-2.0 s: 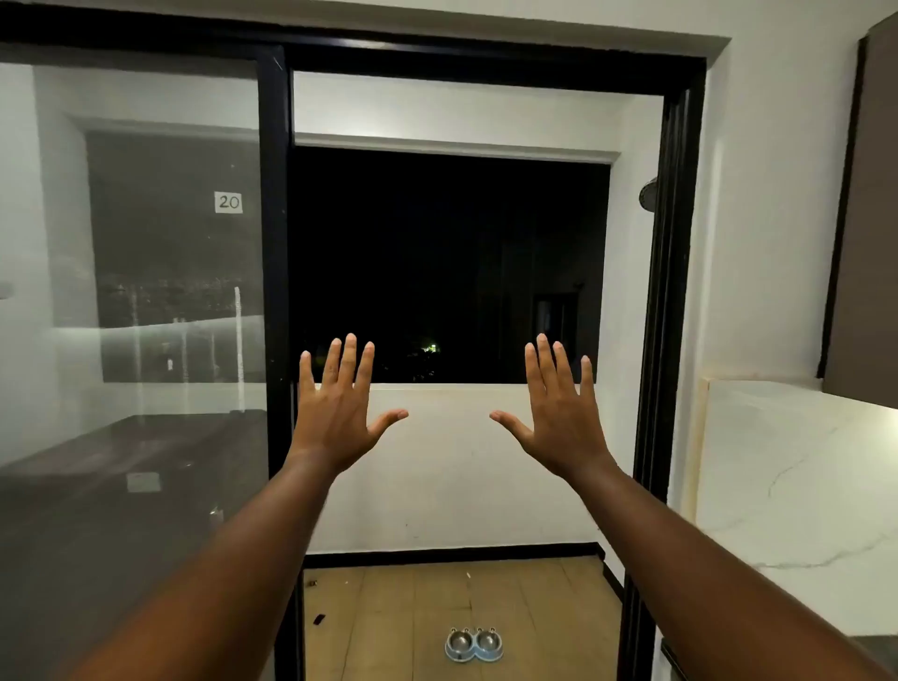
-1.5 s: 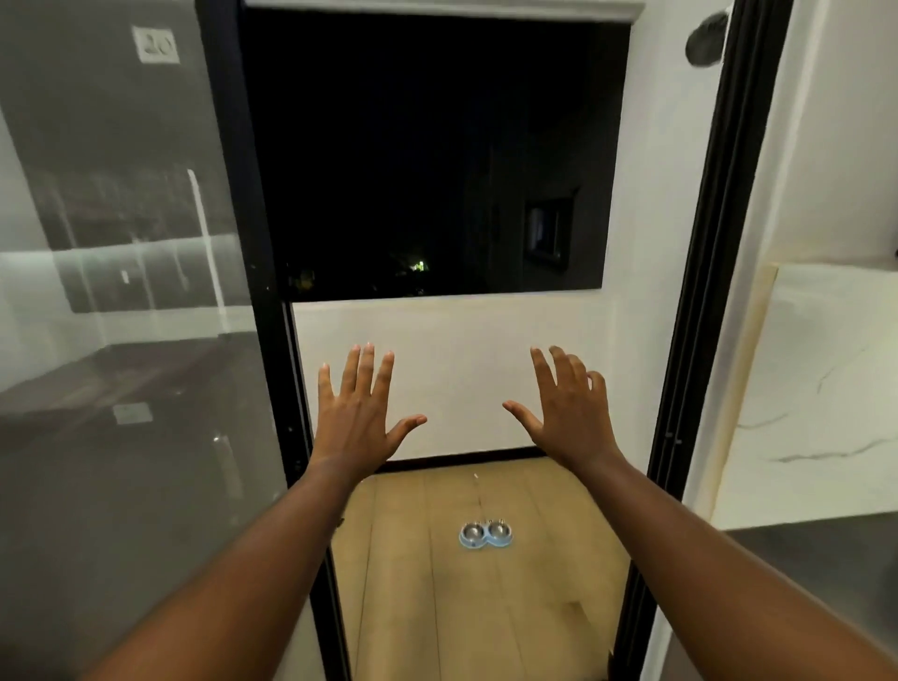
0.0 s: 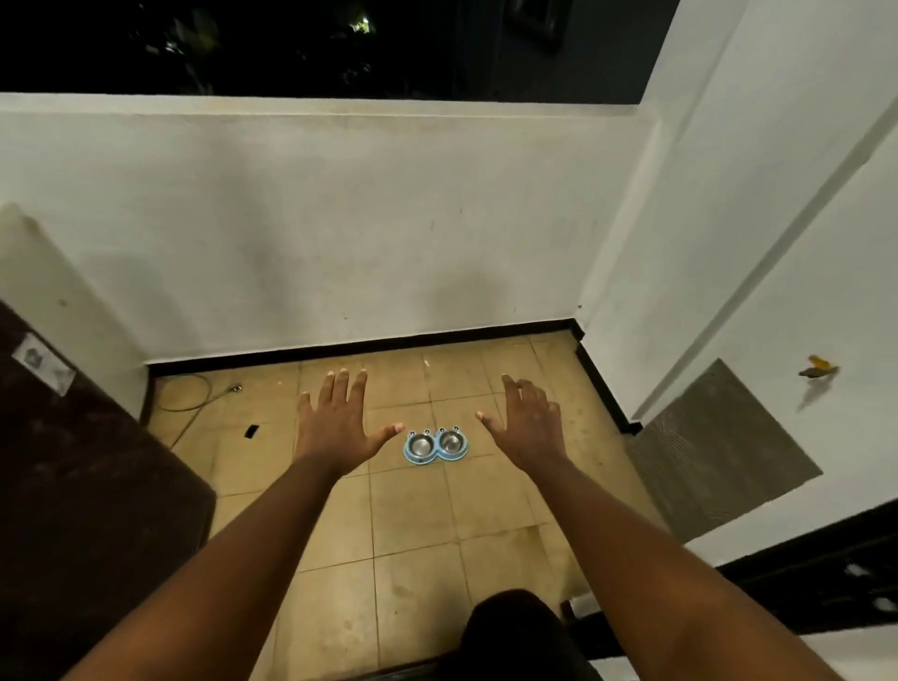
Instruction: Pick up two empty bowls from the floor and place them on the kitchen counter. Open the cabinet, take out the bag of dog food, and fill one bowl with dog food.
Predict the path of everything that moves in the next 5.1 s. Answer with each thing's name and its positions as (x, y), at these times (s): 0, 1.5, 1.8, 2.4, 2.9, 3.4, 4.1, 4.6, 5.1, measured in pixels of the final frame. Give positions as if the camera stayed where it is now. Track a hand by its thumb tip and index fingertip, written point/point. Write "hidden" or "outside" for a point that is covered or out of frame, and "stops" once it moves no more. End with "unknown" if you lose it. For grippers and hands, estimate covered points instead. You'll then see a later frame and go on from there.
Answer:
small steel bowl: (421, 445) (422, 436) (419, 445) (446, 363) (502, 323) (608, 501) outside outside outside
small steel bowl: (450, 442) (450, 440) (453, 451) (492, 396) (543, 384) (646, 614) outside outside outside
left hand: (401, 421)/(358, 369) (420, 438)/(405, 448) (417, 450)/(410, 457) (439, 362)/(434, 371) (492, 315)/(495, 316) (600, 470)/(607, 476) outside outside outside
right hand: (479, 412)/(507, 380) (454, 440)/(468, 448) (458, 451)/(466, 454) (502, 399)/(504, 394) (554, 390)/(557, 393) (653, 656)/(657, 655) outside outside outside

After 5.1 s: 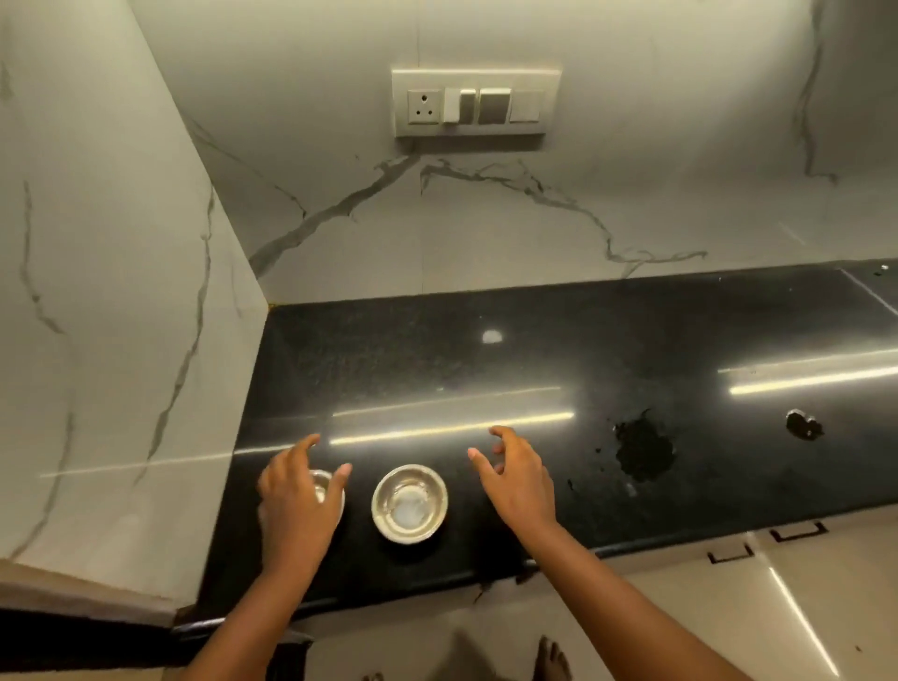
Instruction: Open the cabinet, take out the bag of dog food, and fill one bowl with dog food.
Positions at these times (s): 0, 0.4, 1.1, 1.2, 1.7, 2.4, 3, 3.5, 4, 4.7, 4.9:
left hand: (346, 473)/(316, 442) (631, 115)/(573, 94) outside outside unknown
right hand: (474, 448)/(493, 428) (652, 145)/(674, 108) outside outside unknown

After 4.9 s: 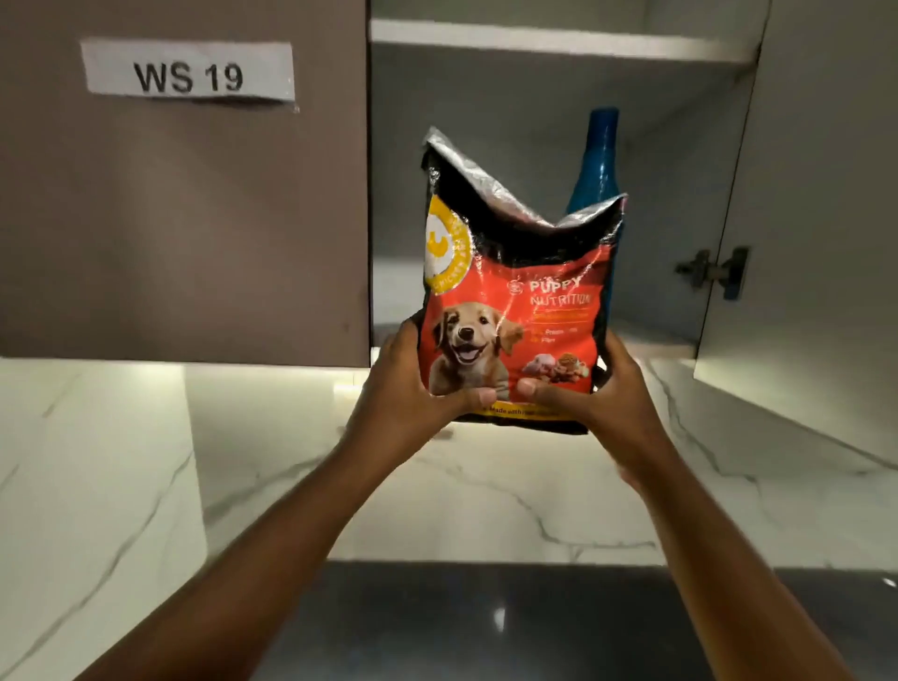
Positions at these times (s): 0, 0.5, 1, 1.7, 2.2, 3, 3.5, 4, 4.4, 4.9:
red and black dog food bag: (516, 298) outside outside outside outside outside outside outside outside outside
left hand: (499, 390)/(448, 318) outside outside outside outside outside outside outside outside outside
right hand: (518, 389)/(559, 320) outside outside outside outside outside outside outside outside outside

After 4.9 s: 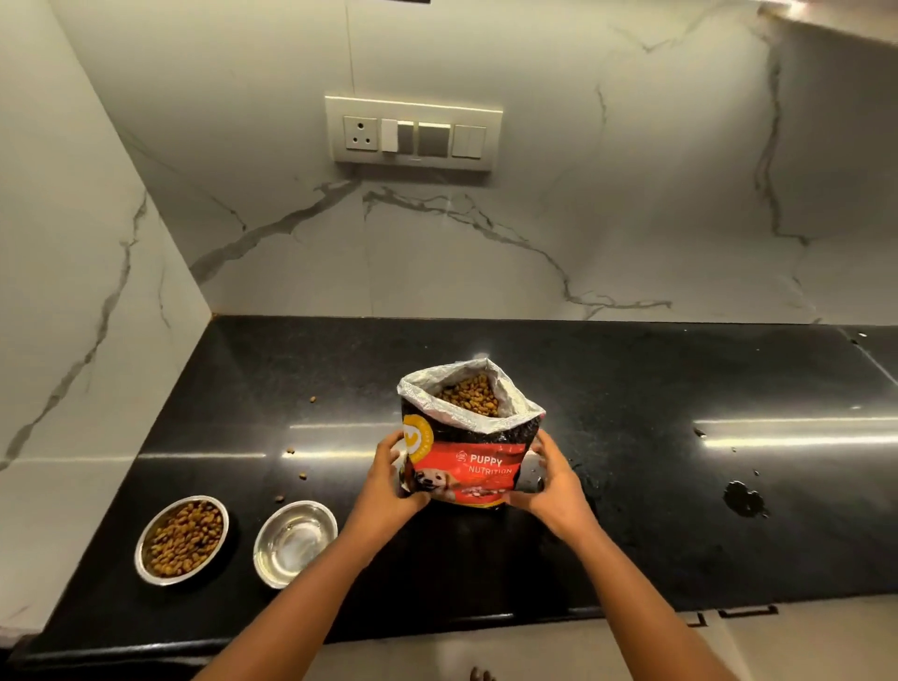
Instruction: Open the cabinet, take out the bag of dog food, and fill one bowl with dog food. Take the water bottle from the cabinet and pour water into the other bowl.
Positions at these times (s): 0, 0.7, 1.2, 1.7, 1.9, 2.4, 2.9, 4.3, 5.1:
blue plastic water bottle: hidden outside outside outside outside (383, 451) (376, 541) (403, 552) (411, 551)
left hand: (430, 496)/(412, 437) outside outside outside (619, 57)/(591, 14) (273, 491)/(271, 471) (256, 568)/(248, 559) (265, 565)/(263, 548) (264, 567)/(264, 547)
right hand: (497, 499)/(522, 430) outside outside outside outside (368, 526)/(378, 412) (405, 592)/(383, 489) (448, 592)/(415, 506) (454, 598)/(421, 508)

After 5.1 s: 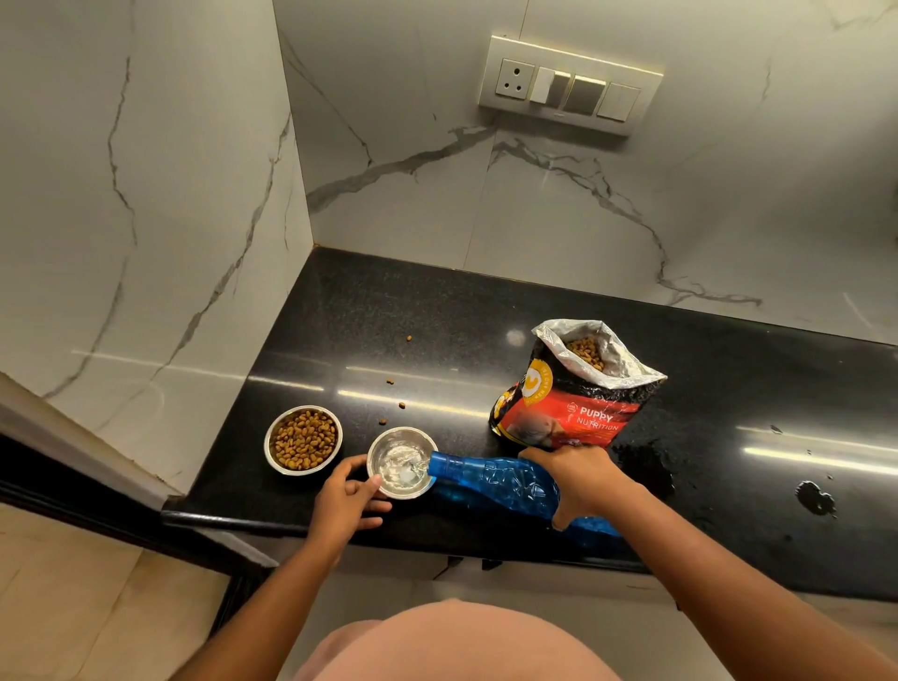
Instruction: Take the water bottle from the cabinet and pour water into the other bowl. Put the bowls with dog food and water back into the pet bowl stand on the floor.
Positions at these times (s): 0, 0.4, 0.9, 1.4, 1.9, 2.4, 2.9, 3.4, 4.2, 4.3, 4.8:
small steel bowl: (303, 440) (303, 440) (303, 440) (303, 440) (303, 440) (303, 440) (303, 440) (303, 440) (303, 441) (304, 441) (251, 484)
small steel bowl: (403, 462) (403, 462) (403, 462) (403, 462) (403, 462) (403, 462) (403, 462) (403, 462) (402, 462) (400, 462) (372, 454)
blue plastic water bottle: (514, 486) (514, 485) (514, 486) (512, 479) (623, 452) (696, 444) (695, 454) (695, 454) (695, 454) (695, 454) hidden
left hand: (377, 478)/(375, 461) (378, 478)/(374, 461) (378, 479)/(371, 461) (357, 475)/(356, 465) (495, 450)/(501, 425) (624, 476)/(623, 460) (597, 492)/(594, 477) (471, 502)/(472, 489) (281, 461)/(266, 451) (284, 461)/(276, 449) (230, 520)/(221, 502)
right hand: (554, 531)/(522, 450) (554, 530)/(523, 449) (552, 529)/(522, 447) (540, 525)/(518, 439) (595, 505)/(622, 429) (667, 486)/(703, 426) (666, 540)/(674, 533) (536, 512)/(532, 493) (428, 470)/(425, 447) (426, 473)/(421, 452) (400, 453)/(390, 433)

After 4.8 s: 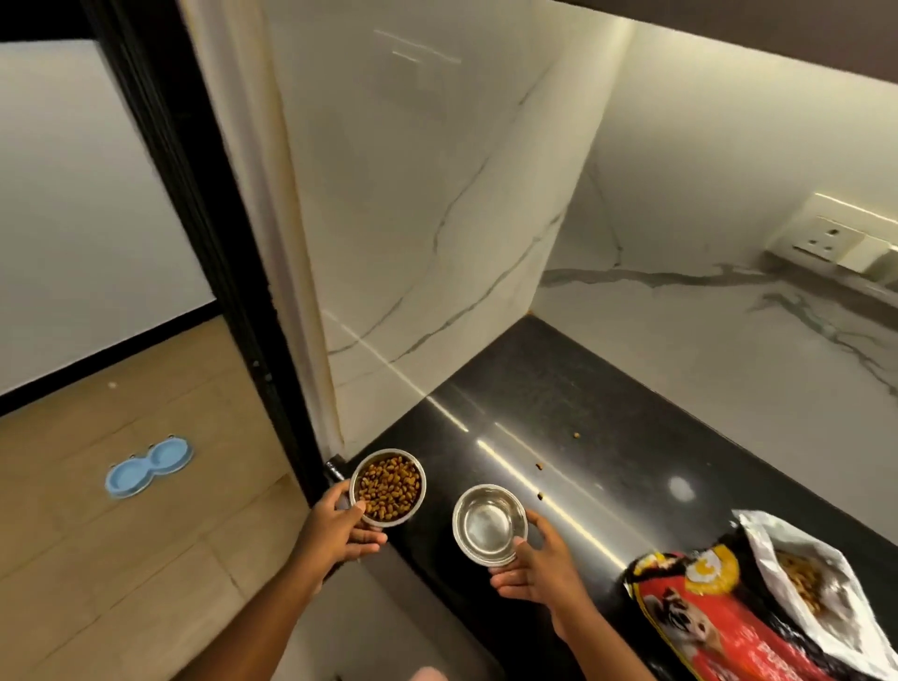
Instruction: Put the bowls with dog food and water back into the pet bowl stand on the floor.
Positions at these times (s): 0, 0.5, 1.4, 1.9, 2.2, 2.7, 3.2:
small steel bowl: (387, 487) (170, 583) outside outside outside outside (90, 478)
small steel bowl: (490, 525) (312, 531) (1, 464) outside outside (81, 383) (136, 442)
left hand: (361, 508)/(361, 488) (142, 626)/(136, 603) outside outside outside outside (81, 484)/(76, 487)
right hand: (516, 541)/(515, 516) (340, 527)/(330, 513) (9, 461)/(25, 442) outside/(2, 339) (2, 334)/(24, 328) (89, 378)/(99, 373) (147, 437)/(149, 433)

